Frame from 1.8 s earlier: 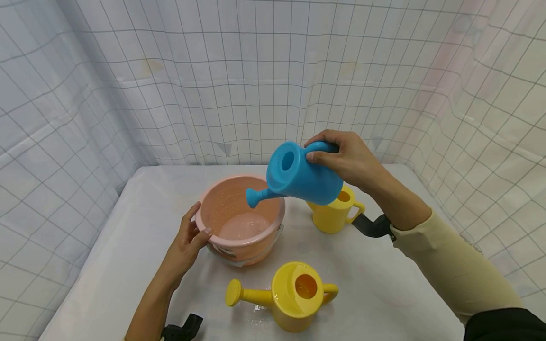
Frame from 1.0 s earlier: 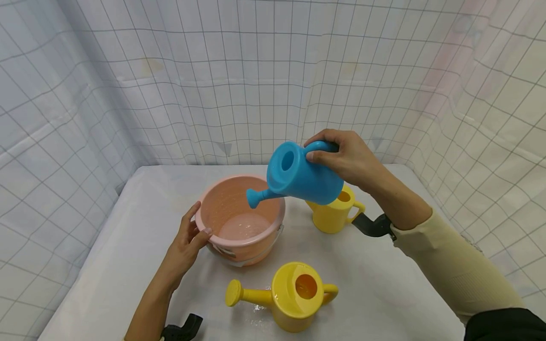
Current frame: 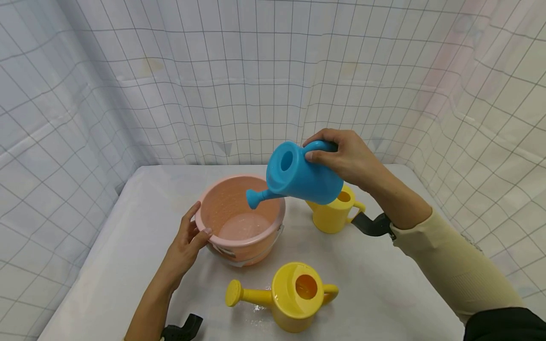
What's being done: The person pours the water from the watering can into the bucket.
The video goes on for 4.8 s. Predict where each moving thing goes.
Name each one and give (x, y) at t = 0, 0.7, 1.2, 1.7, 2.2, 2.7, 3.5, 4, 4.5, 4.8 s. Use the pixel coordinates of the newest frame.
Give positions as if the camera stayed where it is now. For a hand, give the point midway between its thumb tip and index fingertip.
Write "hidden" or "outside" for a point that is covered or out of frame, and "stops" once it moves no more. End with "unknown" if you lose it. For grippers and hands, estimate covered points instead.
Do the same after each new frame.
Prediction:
right hand: (297, 152) (296, 153) (295, 153) (295, 153) (295, 153) (295, 153) (297, 152) (304, 151) (310, 151) (314, 151)

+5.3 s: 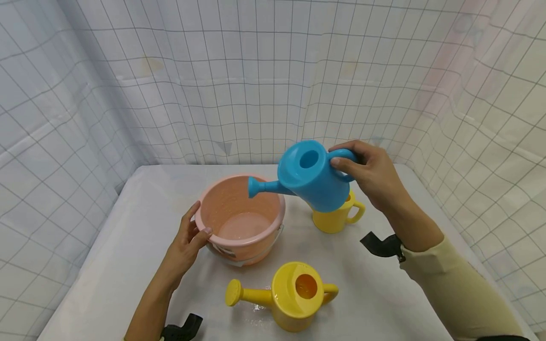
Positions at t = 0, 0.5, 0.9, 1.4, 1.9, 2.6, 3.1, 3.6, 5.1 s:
blue watering can: (314, 177) (318, 180) (322, 183) (328, 189) (333, 195) (341, 206) (344, 214) (349, 219) (341, 241)
right hand: (322, 155) (328, 161) (334, 165) (341, 172) (350, 180) (357, 193) (361, 202) (365, 209) (354, 231)

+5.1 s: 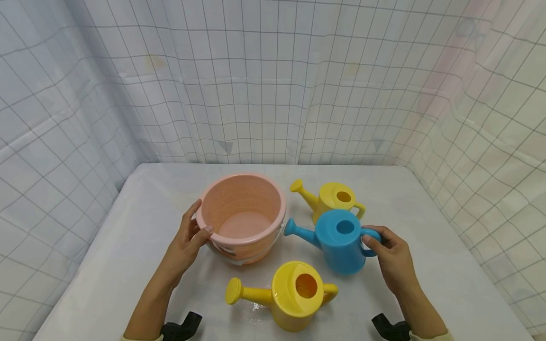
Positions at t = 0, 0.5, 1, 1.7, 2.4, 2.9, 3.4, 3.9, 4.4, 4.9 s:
right hand: (354, 231) (349, 234) (349, 237) (346, 244) (345, 247) (346, 247) (357, 234) (358, 218) (356, 210) (356, 206)

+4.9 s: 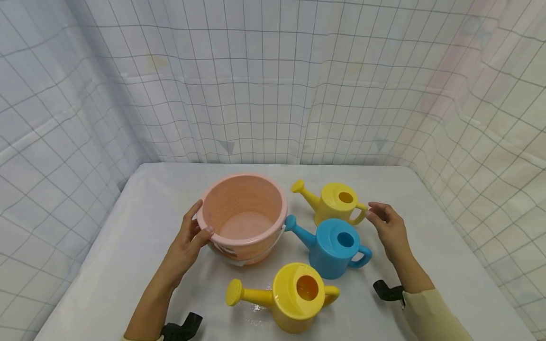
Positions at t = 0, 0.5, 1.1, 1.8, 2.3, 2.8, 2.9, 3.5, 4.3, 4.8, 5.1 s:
yellow watering can: (335, 207) (335, 207) (335, 207) (334, 207) (334, 207) (334, 207) (334, 206) (337, 206) (343, 206) (349, 205) (353, 202)
right hand: (358, 207) (356, 205) (354, 206) (347, 208) (344, 208) (344, 209) (344, 209) (348, 206) (354, 204) (360, 202) (365, 197)

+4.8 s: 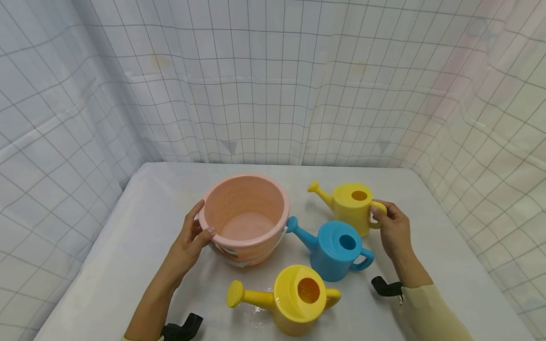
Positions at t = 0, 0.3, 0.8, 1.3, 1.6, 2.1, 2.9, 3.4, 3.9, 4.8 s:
yellow watering can: (352, 207) (355, 204) (362, 198) (364, 191) (362, 188) (357, 185) (339, 183) (330, 183) (327, 178) (325, 175)
right hand: (362, 204) (367, 199) (373, 192) (377, 182) (377, 179) (375, 176) (357, 170) (346, 167) (340, 160) (331, 153)

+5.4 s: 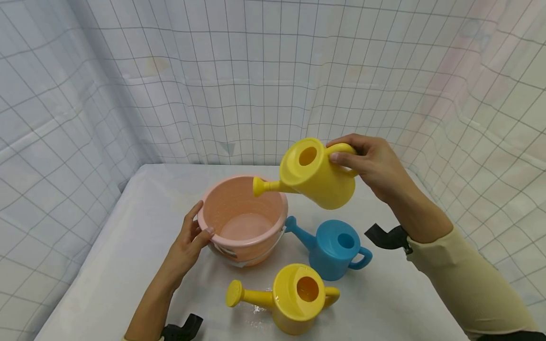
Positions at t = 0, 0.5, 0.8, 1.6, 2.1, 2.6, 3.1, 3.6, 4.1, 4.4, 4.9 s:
right hand: (319, 152) (313, 150) (312, 150) (309, 151) stops

